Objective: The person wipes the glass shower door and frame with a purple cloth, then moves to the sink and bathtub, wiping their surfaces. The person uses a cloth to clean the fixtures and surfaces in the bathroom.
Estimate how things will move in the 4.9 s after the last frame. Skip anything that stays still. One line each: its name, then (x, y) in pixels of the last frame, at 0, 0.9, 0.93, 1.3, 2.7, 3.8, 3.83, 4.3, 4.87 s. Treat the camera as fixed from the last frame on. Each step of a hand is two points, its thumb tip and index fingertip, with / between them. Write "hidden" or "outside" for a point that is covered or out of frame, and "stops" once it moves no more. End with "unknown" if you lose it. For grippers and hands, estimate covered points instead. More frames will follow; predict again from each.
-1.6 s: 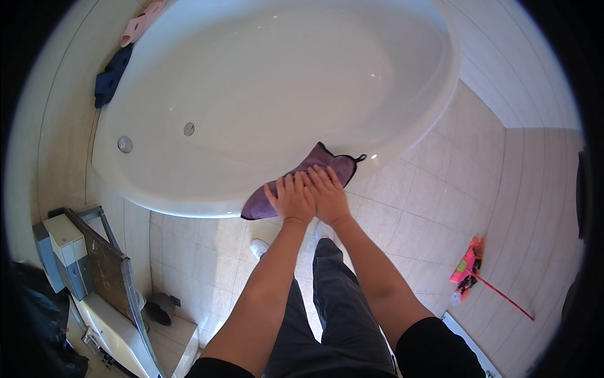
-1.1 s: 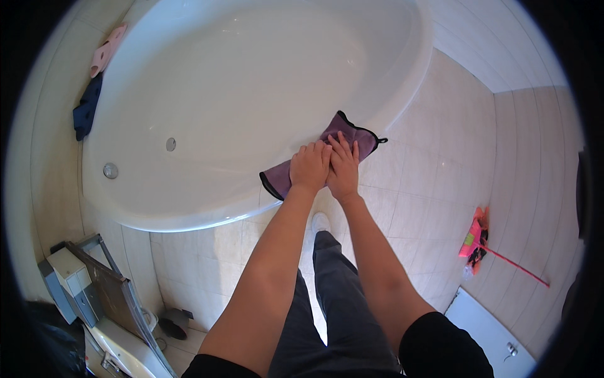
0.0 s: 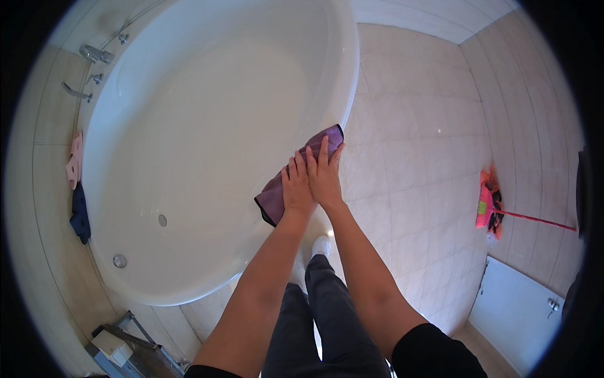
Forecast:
purple cloth with black trim: (300, 174) (333, 114) (334, 111) (339, 93) (337, 18) outside outside outside (326, 15)
left hand: (316, 179)/(307, 151) (351, 119)/(334, 94) (351, 117)/(335, 92) (353, 99)/(336, 78) (350, 23)/(330, 10) outside outside outside (329, 18)/(316, 9)
right hand: (309, 156)/(327, 137) (337, 94)/(350, 79) (338, 92)/(350, 77) (342, 77)/(349, 62) (336, 6)/outside outside outside outside (323, 12)/(319, 2)

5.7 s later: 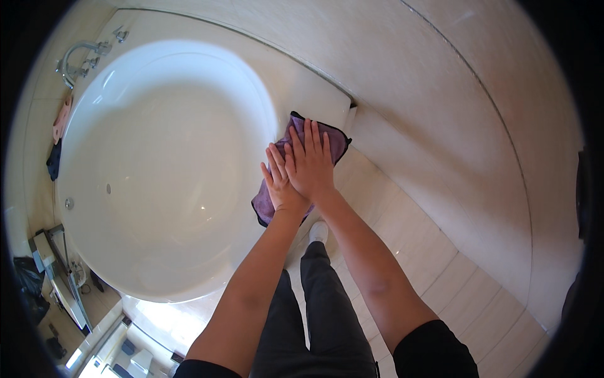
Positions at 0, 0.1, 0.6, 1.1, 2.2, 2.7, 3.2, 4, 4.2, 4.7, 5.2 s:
purple cloth with black trim: (299, 169) (299, 173) (301, 178) (310, 175) (305, 181) (293, 185) (291, 180) (275, 188) (274, 191) (271, 197) (274, 198)
left hand: (310, 174)/(283, 143) (309, 176)/(281, 146) (314, 177)/(279, 152) (330, 165)/(297, 148) (308, 173)/(285, 158) (299, 181)/(276, 169) (304, 182)/(279, 165) (295, 184)/(274, 172) (292, 186)/(273, 174) (288, 186)/(265, 174) (295, 193)/(271, 180)

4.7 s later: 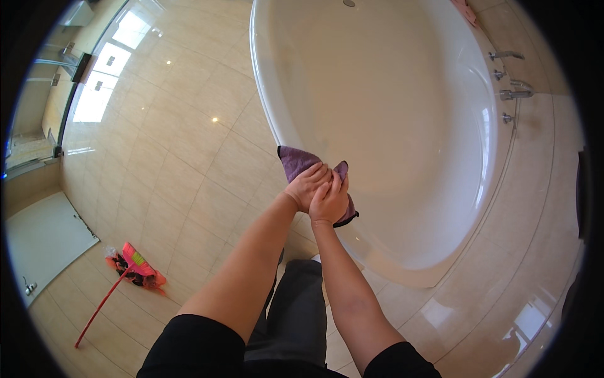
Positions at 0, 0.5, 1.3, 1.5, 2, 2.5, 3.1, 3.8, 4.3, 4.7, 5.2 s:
purple cloth with black trim: (317, 184) (313, 184) (300, 180) (299, 180) (315, 190) (257, 110) (261, 172) (378, 241) (378, 241) (383, 241) (386, 223)
left hand: (327, 196)/(335, 177) (319, 199)/(326, 179) (323, 186)/(321, 167) (323, 188)/(321, 173) (321, 188)/(317, 186) (263, 107)/(264, 100) (266, 167)/(269, 159) (377, 243)/(380, 229) (373, 247)/(383, 232) (380, 245)/(387, 227) (380, 233)/(389, 207)
right hand: (327, 180)/(335, 170) (325, 179)/(330, 170) (326, 166)/(318, 161) (324, 167)/(313, 169) (326, 183)/(317, 185) (267, 114)/(268, 107) (267, 177)/(266, 160) (384, 237)/(389, 232) (379, 246)/(391, 236) (390, 242)/(400, 229) (390, 214)/(399, 202)

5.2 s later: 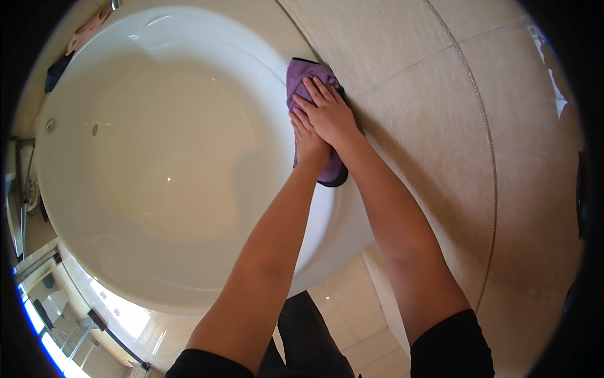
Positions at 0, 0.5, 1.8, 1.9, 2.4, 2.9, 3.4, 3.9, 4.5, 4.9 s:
purple cloth with black trim: (317, 120) (311, 117) (292, 151) (291, 150) (289, 151) (287, 153) (243, 188) (206, 210) (218, 205) (167, 225)
left hand: (328, 131)/(303, 108) (320, 133)/(304, 114) (287, 170)/(284, 143) (284, 172)/(281, 145) (278, 170)/(273, 143) (278, 175)/(275, 144) (241, 198)/(232, 172) (209, 216)/(192, 201) (227, 216)/(214, 201) (166, 228)/(152, 221)
right hand: (305, 111)/(297, 95) (299, 115)/(296, 97) (296, 160)/(306, 139) (292, 163)/(304, 143) (287, 167)/(299, 147) (290, 166)/(296, 147) (241, 194)/(242, 175) (209, 214)/(206, 198) (230, 216)/(233, 193) (167, 228)/(157, 219)

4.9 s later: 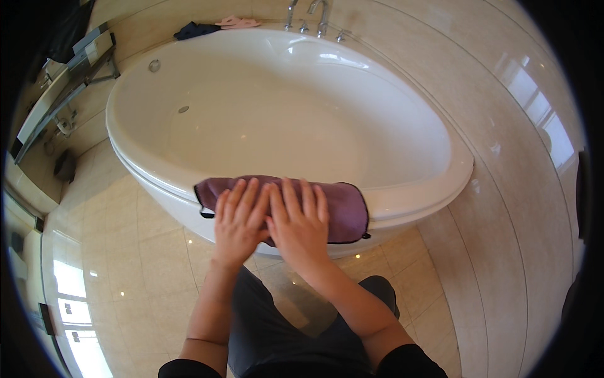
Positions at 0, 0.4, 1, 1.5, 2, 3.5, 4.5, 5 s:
purple cloth with black trim: (281, 210) (263, 204) (382, 207) (338, 212) (226, 204) (189, 186) (141, 150) (131, 137)
left hand: (269, 217)/(266, 186) (239, 219)/(238, 180) (383, 216)/(386, 190) (331, 226)/(334, 197) (199, 209)/(197, 177) (173, 193)/(172, 171) (133, 154)/(134, 138) (124, 145)/(128, 131)
right hand: (270, 218)/(277, 187) (250, 210)/(249, 178) (399, 216)/(397, 194) (346, 223)/(338, 193) (209, 205)/(192, 172) (185, 186)/(180, 167) (141, 153)/(143, 136) (129, 141)/(133, 128)

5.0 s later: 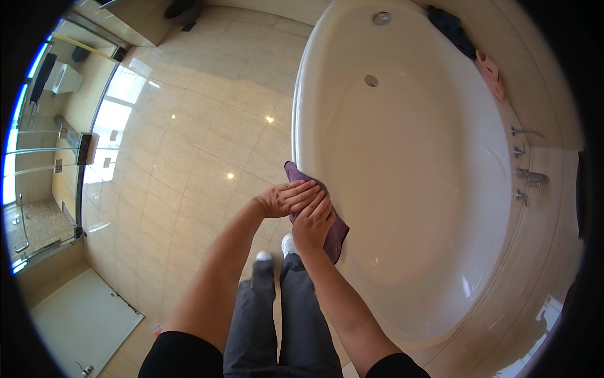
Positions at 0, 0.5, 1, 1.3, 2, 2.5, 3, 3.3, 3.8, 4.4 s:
purple cloth with black trim: (316, 209) (295, 166) (293, 112) (300, 83) (315, 42) (326, 23) (327, 22) (315, 42) (308, 55) (334, 19)
left hand: (301, 201)/(316, 195) (288, 159)/(303, 152) (288, 106)/(305, 97) (294, 77)/(310, 71) (307, 37)/(322, 33) (323, 17)/(335, 12) (325, 16)/(336, 11) (307, 40)/(322, 31) (307, 53)/(319, 47) (348, 21)/(354, 19)
right hand: (310, 207)/(323, 193) (293, 165)/(310, 154) (288, 121)/(313, 100) (289, 92)/(316, 74) (310, 40)/(327, 36) (323, 23)/(339, 21) (325, 18)/(341, 13) (310, 39)/(327, 33) (297, 61)/(316, 54) (337, 27)/(347, 27)

